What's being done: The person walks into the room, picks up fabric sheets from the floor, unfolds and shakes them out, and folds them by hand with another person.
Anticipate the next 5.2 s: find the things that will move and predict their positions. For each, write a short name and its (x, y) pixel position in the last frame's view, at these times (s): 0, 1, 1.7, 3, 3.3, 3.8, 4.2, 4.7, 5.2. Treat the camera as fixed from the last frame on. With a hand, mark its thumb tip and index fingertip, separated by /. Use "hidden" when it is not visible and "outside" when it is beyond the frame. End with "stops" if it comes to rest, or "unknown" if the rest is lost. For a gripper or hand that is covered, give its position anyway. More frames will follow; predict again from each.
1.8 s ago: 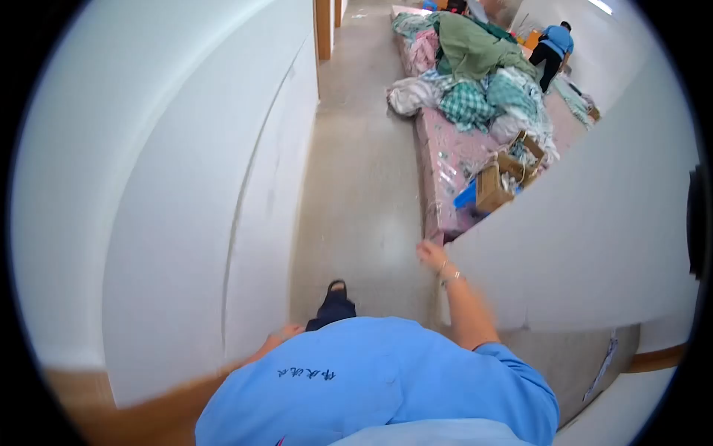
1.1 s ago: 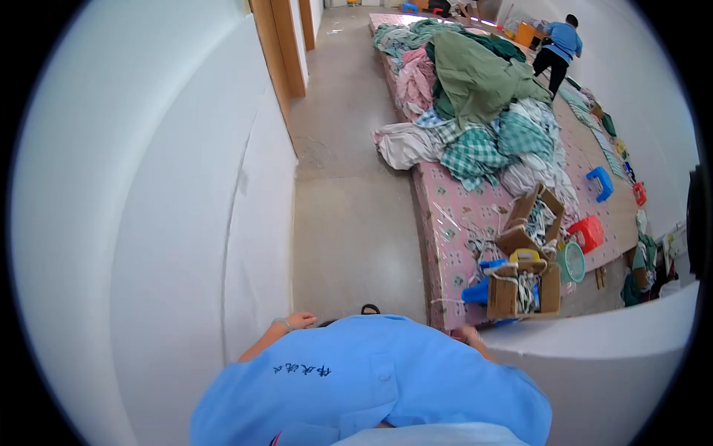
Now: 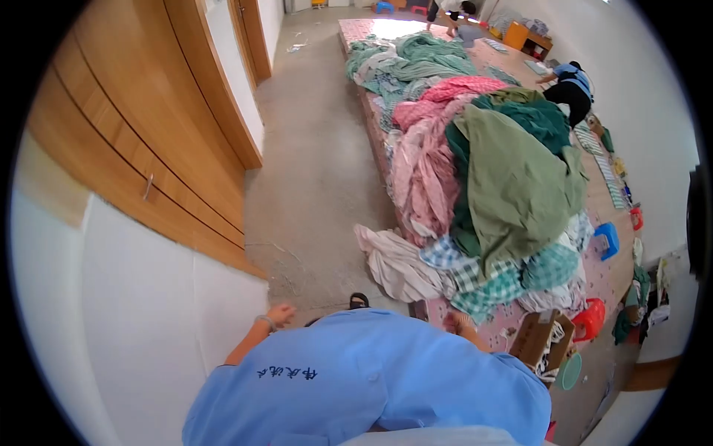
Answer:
left hand: (292, 307)/(292, 312) (285, 99)/(285, 103) (274, 71)/(275, 74) (293, 10)/(293, 12) (304, 6)/(303, 9) (298, 7)/(298, 9) outside outside outside
right hand: (448, 316)/(446, 319) (395, 149)/(393, 152) (347, 49)/(348, 52) (343, 14)/(343, 16) (347, 16)/(347, 16) outside outside/(345, 1) outside outside

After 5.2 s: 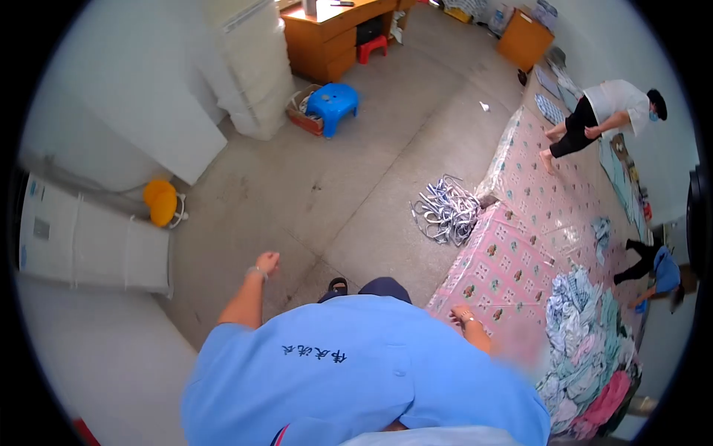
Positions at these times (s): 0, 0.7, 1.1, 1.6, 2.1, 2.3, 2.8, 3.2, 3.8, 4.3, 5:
left hand: (284, 255)/(285, 260) (355, 128)/(354, 133) (400, 83)/(396, 88) (456, 62)/(453, 66) (495, 62)/(491, 64) (515, 67)/(512, 68) (530, 75)/(528, 77) (547, 88)/(543, 89) (569, 102)/(565, 102) (593, 113)/(590, 114) (612, 136)/(610, 138)
right hand: (449, 304)/(448, 308) (480, 170)/(477, 174) (492, 162)/(492, 166) (506, 159)/(505, 162) (548, 119)/(545, 122) (535, 132)/(531, 133) (552, 113)/(549, 116) (533, 119)/(529, 117) (595, 149)/(591, 151) (562, 136)/(559, 134) (623, 149)/(619, 150)

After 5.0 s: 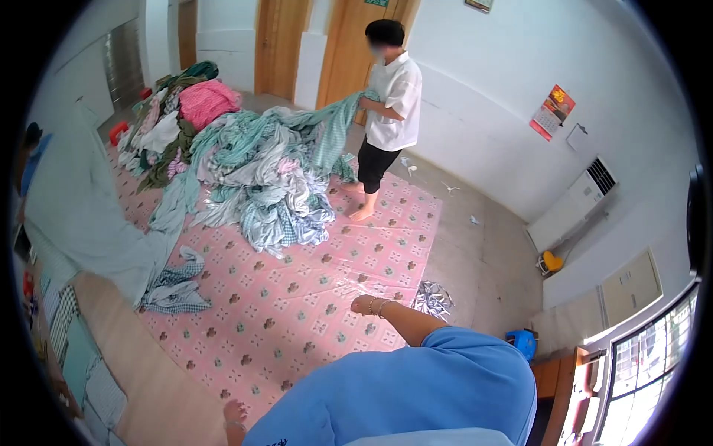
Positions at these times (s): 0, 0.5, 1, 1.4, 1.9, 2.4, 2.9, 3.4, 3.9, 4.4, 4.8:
pale grey-green checked sheet: (265, 169) (265, 169) (265, 169) (265, 169) (265, 169) (265, 169) (272, 151) (249, 136) (233, 141) (241, 171) (292, 199)
left hand: (235, 400)/(238, 397) (234, 353)/(237, 356) (202, 260)/(205, 267) (181, 261)/(181, 261) (168, 158)/(170, 160) (207, 168)/(208, 173) (207, 167)/(207, 172) (226, 123)/(230, 118) (221, 149)/(224, 147) (249, 164)/(253, 161) (281, 196)/(294, 207)
right hand: (353, 310)/(358, 312) (371, 314)/(372, 320) (292, 210)/(295, 215) (276, 190)/(281, 199) (237, 150)/(240, 157) (265, 140)/(275, 143) (274, 144)/(280, 145) (227, 129)/(234, 135) (209, 136)/(217, 142) (259, 163)/(262, 165) (348, 179)/(337, 175)

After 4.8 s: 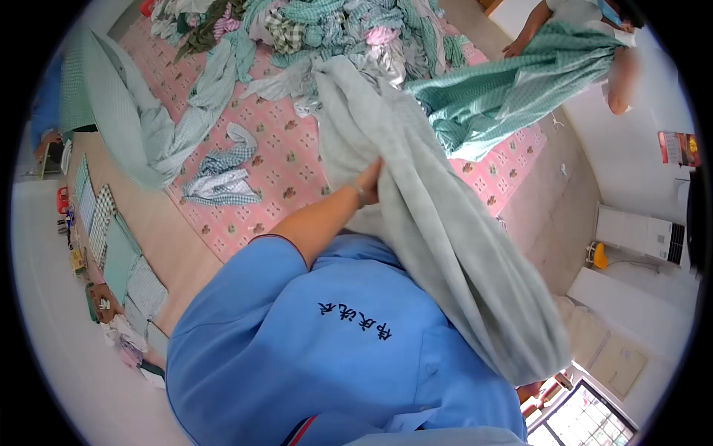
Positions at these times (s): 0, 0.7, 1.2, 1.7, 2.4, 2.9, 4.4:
pale grey-green checked sheet: (407, 178) (294, 280) (343, 310) (359, 350) (354, 308) (338, 425) (291, 381)
left hand: (384, 152)/(401, 165) (309, 351)/(292, 333) (395, 372)/(395, 366) outside (335, 407)/(332, 405) unknown
right hand: (523, 349)/(516, 314) (310, 355)/(303, 352) (393, 366)/(388, 351) (417, 327)/(412, 323) (448, 346)/(452, 341) (596, 391)/(612, 391) (360, 403)/(358, 404)

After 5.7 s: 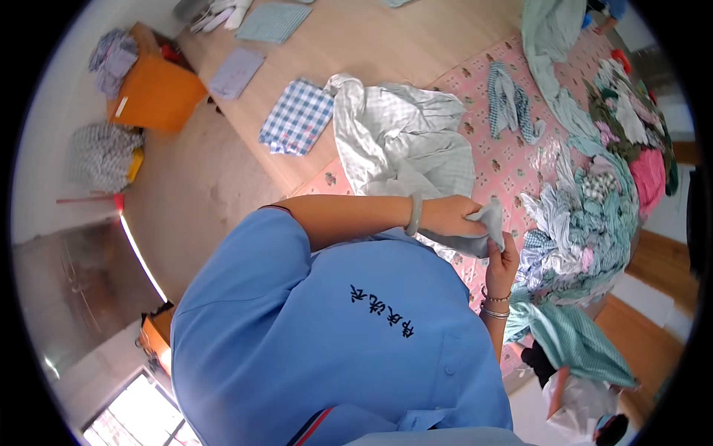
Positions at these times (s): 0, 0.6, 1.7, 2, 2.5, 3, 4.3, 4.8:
pale grey-green checked sheet: (407, 151) (422, 149) (516, 225) (507, 244) (526, 178) (574, 313) (492, 180) (490, 199)
left hand: (485, 231)/(485, 229) (501, 262)/(513, 254) (559, 254)/(560, 241) (600, 313)/(604, 309) unknown
right hand: (492, 239)/(491, 235) (441, 230)/(441, 215) (460, 227)/(481, 217) (473, 230)/(483, 228) (481, 262)/(488, 257) (569, 370)/(576, 370) (511, 232)/(516, 230) (514, 271)/(517, 269)

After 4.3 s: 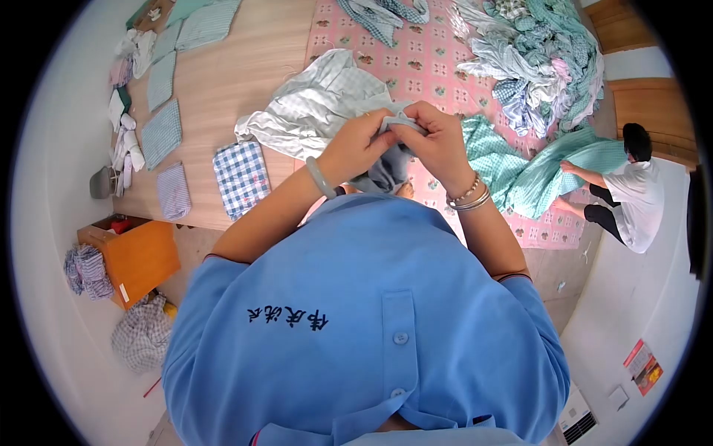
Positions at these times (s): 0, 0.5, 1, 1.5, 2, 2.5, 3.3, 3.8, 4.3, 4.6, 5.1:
pale grey-green checked sheet: (329, 111) (364, 119) (371, 123) (323, 108) (321, 119) (324, 119) (290, 123) (308, 138) (349, 141) (384, 149) (406, 179)
left hand: (396, 132)/(396, 122) (354, 117)/(351, 115) (307, 113)/(317, 112) (375, 111)/(380, 116) (377, 147)/(383, 153) (388, 144)/(392, 143) (338, 146)/(342, 131) (283, 131)/(283, 129) (286, 123)/(287, 120) (295, 135)/(296, 116) (386, 110)/(384, 110)
right hand: (398, 131)/(404, 123) (471, 149)/(473, 143) (554, 157)/(551, 146) (391, 147)/(381, 139) (390, 155)/(389, 149) (405, 149)/(399, 138) (356, 151)/(358, 145) (396, 107)/(395, 96) (665, 314)/(665, 321) (559, 273)/(558, 272) (484, 275)/(482, 271)

